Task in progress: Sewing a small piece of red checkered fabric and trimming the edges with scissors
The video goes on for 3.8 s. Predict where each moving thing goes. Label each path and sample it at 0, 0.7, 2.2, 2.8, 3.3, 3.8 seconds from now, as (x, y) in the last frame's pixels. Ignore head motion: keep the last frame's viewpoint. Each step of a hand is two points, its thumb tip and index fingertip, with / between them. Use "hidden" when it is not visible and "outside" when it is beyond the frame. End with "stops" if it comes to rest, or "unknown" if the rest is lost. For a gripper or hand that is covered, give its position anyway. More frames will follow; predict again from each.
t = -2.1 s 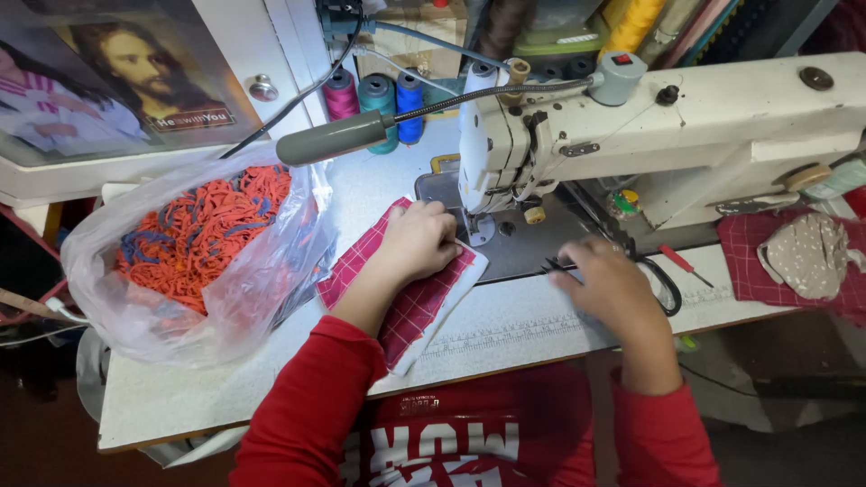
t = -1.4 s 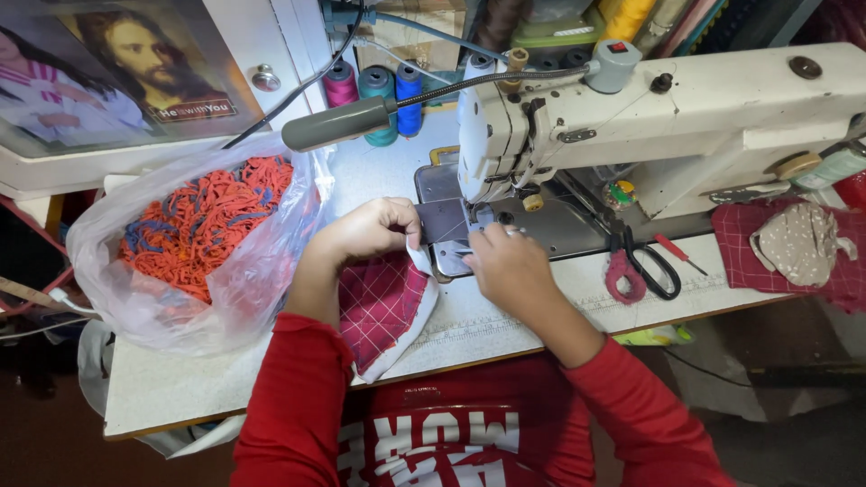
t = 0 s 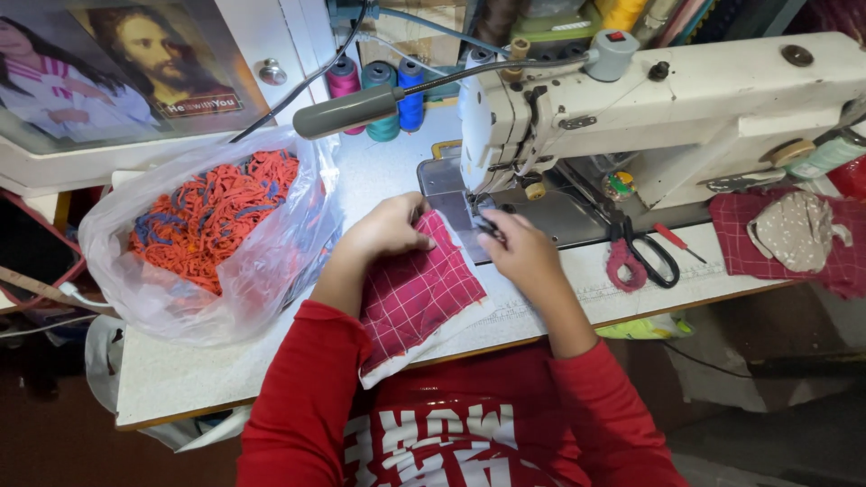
red checkered fabric piece with white backing: (417, 294) (439, 253) (441, 276) (446, 276) (440, 264) (442, 267)
small red thread snips: (489, 227) (563, 256) stops
left hand: (431, 250)/(427, 219) (421, 192)/(427, 166) (412, 213)/(418, 198) (415, 217)/(427, 186) (413, 200)/(426, 178) (413, 207)/(423, 179)
right hand: (479, 242)/(480, 217) (487, 258)/(510, 208) (543, 485)/outside unknown

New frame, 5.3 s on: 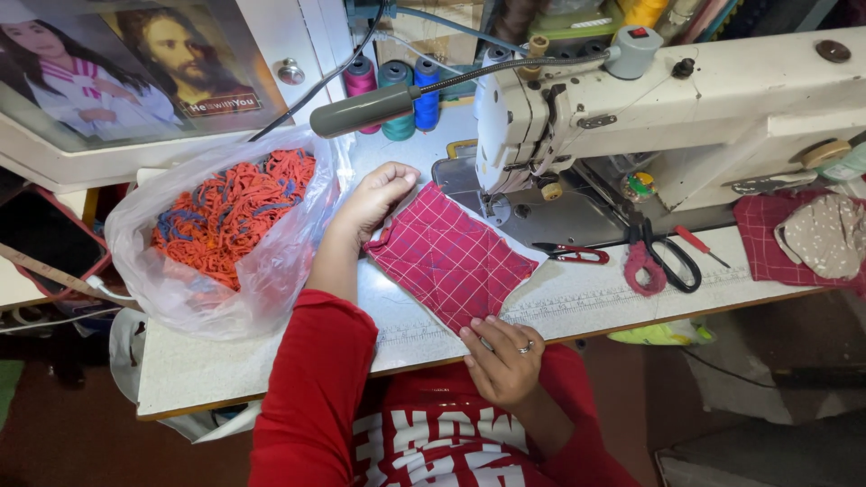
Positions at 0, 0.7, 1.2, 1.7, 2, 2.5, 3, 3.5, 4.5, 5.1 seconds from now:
left hand: (412, 177)/(418, 179) (413, 186)/(417, 177) (414, 184)/(417, 177) (414, 184)/(417, 177) (415, 185)/(417, 177) (415, 187)/(417, 178) (414, 187)/(418, 178) (422, 192)/(422, 181) (427, 209)/(427, 188) (427, 197)/(429, 190)

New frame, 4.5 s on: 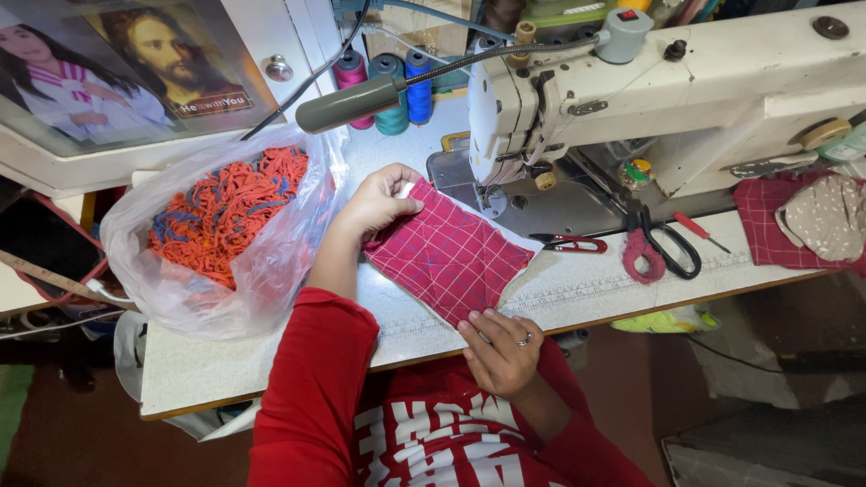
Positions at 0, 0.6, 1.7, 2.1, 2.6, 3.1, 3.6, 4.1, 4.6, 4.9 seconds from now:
left hand: (422, 205)/(422, 184) (422, 193)/(423, 186) (419, 190)/(424, 184) (432, 219)/(427, 186) (432, 224)/(429, 186) (431, 220)/(430, 189) (430, 214)/(430, 189) (428, 209)/(429, 190) (422, 205)/(430, 193) (420, 205)/(430, 194)

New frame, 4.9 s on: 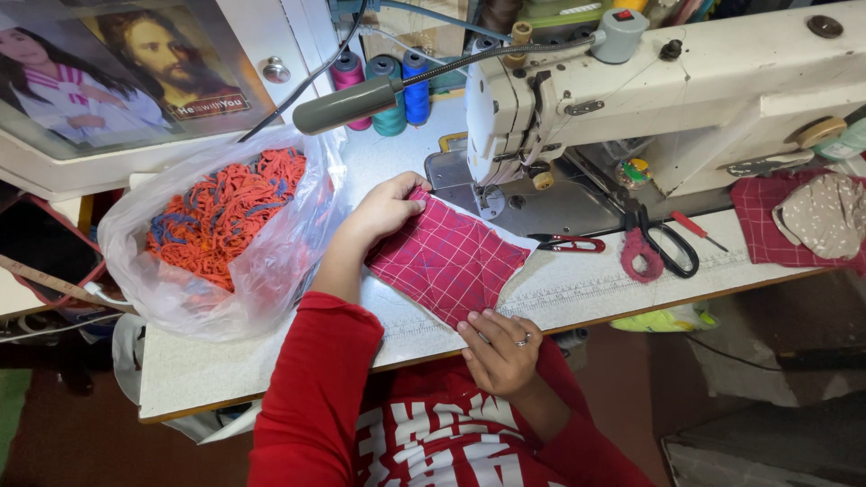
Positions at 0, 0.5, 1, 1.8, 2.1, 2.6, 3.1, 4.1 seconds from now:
red checkered fabric piece with white backing: (448, 257) (448, 257) (453, 257) (472, 276) (473, 265) (480, 254) (484, 260) (477, 254)
left hand: (418, 206)/(429, 195) (419, 205)/(429, 194) (431, 207)/(432, 188) (466, 212)/(456, 208) (461, 200)/(453, 197) (460, 188)/(454, 176) (469, 226)/(479, 216) (460, 218)/(476, 206)
right hand: (469, 348)/(459, 324) (470, 348)/(459, 325) (466, 347)/(460, 326) (493, 269)/(493, 236) (491, 250)/(492, 221) (494, 227)/(495, 206) (496, 235)/(493, 207) (490, 217)/(492, 195)

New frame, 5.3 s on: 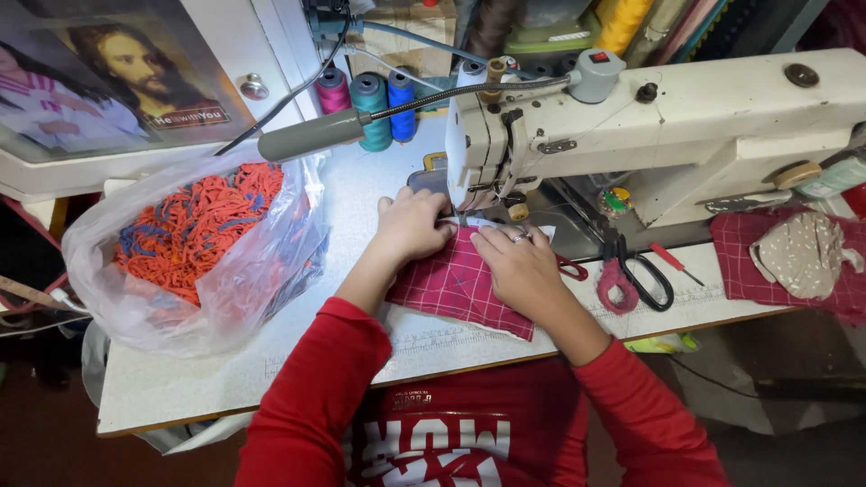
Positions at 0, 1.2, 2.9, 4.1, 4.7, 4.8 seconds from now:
left hand: (451, 224)/(444, 218) (450, 218)/(447, 221) (440, 204)/(438, 205) (468, 301)/(461, 258) (477, 306)/(459, 249) (477, 303)/(458, 245)

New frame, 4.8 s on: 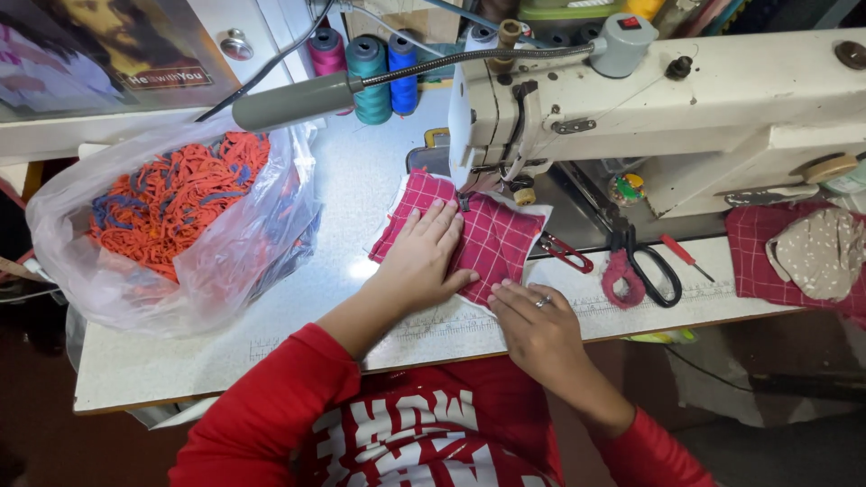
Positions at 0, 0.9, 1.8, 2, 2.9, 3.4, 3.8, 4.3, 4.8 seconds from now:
red checkered fabric piece with white backing: (463, 241) (455, 221) (440, 191) (439, 182) (412, 142) (422, 145) (401, 161) (392, 212) (395, 222)
left hand: (479, 280)/(462, 218) (470, 276)/(460, 229) (455, 246)/(450, 193) (452, 235)/(448, 183) (444, 180)/(425, 159) (385, 172)/(387, 149) (371, 194)/(354, 182) (368, 271)/(379, 246) (365, 229)/(376, 207)
right hand: (494, 310)/(488, 305) (490, 307)/(484, 293) (480, 293)/(472, 264) (477, 284)/(471, 254) (468, 257)/(474, 226) (476, 248)/(483, 226) (479, 246)/(483, 228) (486, 252)/(489, 230) (484, 253)/(489, 235)

